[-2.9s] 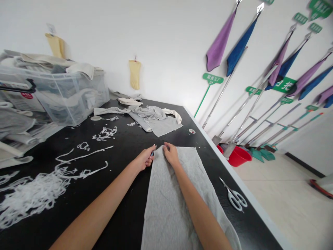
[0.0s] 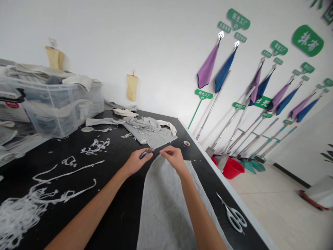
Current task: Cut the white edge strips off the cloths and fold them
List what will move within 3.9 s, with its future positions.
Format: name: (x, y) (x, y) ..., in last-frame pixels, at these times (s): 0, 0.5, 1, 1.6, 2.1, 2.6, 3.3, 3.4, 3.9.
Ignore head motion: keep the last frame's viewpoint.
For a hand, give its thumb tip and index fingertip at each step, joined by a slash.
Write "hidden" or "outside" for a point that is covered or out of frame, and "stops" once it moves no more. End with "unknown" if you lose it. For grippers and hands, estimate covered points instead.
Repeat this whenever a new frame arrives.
blue thread snips: (146, 153) (152, 156) (154, 156) (156, 154) (156, 154) (155, 153) (142, 155) (136, 156) outside
grey cloth with white edging: (173, 210) (171, 217) (169, 226) (169, 227) (167, 227) (165, 225) (176, 234) stops
short white thread piece: hidden hidden hidden hidden hidden hidden (159, 149) (165, 145) (107, 159)
left hand: (153, 154)/(155, 152) (155, 156)/(158, 153) (158, 157)/(159, 152) (159, 155)/(161, 153) (160, 154)/(162, 153) (160, 153)/(162, 151) (145, 154)/(146, 152) (140, 157)/(140, 155) outside/(112, 248)
right hand: (161, 152)/(160, 153) (163, 151)/(163, 151) (162, 152)/(160, 152) (163, 152)/(162, 151) (164, 150)/(163, 150) (162, 150)/(162, 150) (166, 145)/(166, 145) (166, 145)/(166, 145) (107, 158)/(107, 160)

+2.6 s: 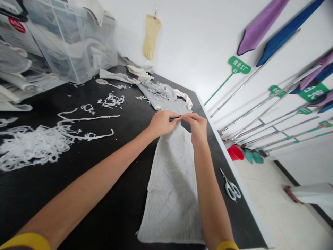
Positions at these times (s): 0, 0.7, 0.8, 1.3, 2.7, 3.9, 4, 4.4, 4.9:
blue thread snips: (174, 118) (159, 117) (153, 117) (120, 187) (106, 222) (105, 222) stops
grey cloth with white edging: (176, 180) (186, 190) stops
short white thread piece: hidden (181, 114) (190, 110) (130, 106) hidden hidden hidden hidden hidden
left hand: (180, 119)/(182, 118) (163, 117)/(163, 116) (158, 118)/(158, 117) (119, 192)/(131, 183) (98, 234)/(117, 211) stops
right hand: (184, 116)/(183, 116) (192, 111)/(190, 112) (193, 110)/(191, 110) (131, 105)/(129, 107) (40, 131)/(24, 138) (39, 134)/(33, 141) (37, 139)/(36, 144) (47, 138)/(37, 145) (41, 147)/(45, 148)

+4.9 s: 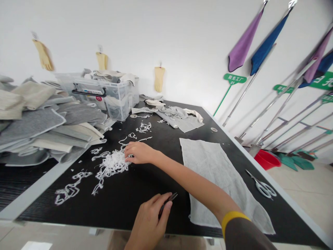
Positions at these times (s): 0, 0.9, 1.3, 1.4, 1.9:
right hand: (127, 159)/(127, 161) (127, 156)/(125, 157) (134, 164)/(131, 166) (134, 168)/(133, 168) (145, 161)/(142, 161)

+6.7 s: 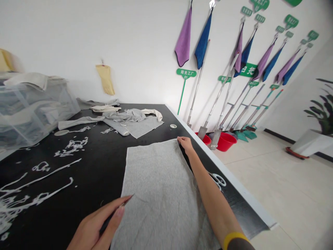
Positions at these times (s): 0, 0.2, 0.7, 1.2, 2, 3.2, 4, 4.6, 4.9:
blue thread snips: (116, 212) (147, 166) (170, 138) (173, 137) (174, 136) (174, 136) (152, 151) outside outside
grey cloth with white edging: (161, 198) (161, 196) (163, 190) (163, 185) (160, 184) (161, 194) stops
short white thread piece: hidden hidden hidden hidden hidden hidden (167, 124) (18, 196) outside
left hand: (124, 209)/(132, 198) (152, 162)/(155, 158) (174, 137)/(171, 136) (175, 138)/(174, 135) (176, 137)/(175, 135) (175, 137)/(174, 138) (155, 151)/(157, 146) outside outside
right hand: (177, 136)/(177, 138) (177, 136)/(177, 139) (179, 134)/(177, 136) (178, 133)/(177, 136) (179, 132)/(177, 134) (178, 131)/(177, 132) (168, 123)/(168, 125) (17, 194)/(19, 198) outside

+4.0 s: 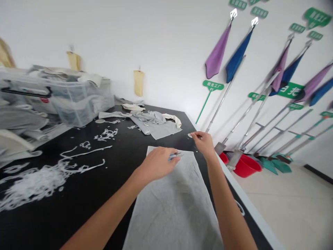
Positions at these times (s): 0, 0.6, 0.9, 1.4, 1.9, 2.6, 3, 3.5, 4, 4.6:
blue thread snips: (174, 156) outside outside outside outside outside outside outside outside outside
short white thread piece: (190, 134) (81, 164) (47, 170) hidden hidden hidden hidden hidden hidden hidden
left hand: (179, 157)/(179, 152) outside/(110, 242) outside/(102, 248) outside outside outside/(97, 247) outside/(100, 237) outside outside outside
right hand: (192, 133)/(190, 135) (81, 163)/(81, 166) (46, 171)/(46, 174) (58, 176)/(37, 183) (54, 173)/(37, 179) (179, 204)/(178, 198) outside outside outside outside

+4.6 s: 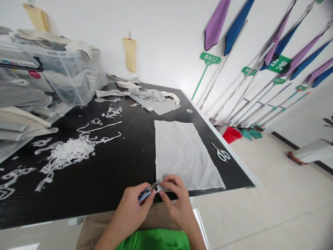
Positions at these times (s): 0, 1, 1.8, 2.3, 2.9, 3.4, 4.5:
blue thread snips: (148, 192) (146, 195) (154, 196) (160, 194) (163, 194) (163, 196) (95, 206)
grey cloth with white edging: (182, 156) (182, 156) (182, 156) (182, 155) (182, 155) (182, 155) (159, 163)
left hand: (156, 190)/(152, 201) (151, 198)/(153, 184) (153, 200)/(162, 186) (157, 199)/(163, 186) (159, 199)/(163, 188) (159, 199)/(163, 191) (103, 205)/(104, 187)
right hand: (164, 192)/(159, 184) (165, 196)/(164, 195) (169, 196)/(168, 198) (169, 197)/(167, 195) (170, 196)/(167, 195) (171, 196)/(168, 198) (133, 148)/(132, 151)

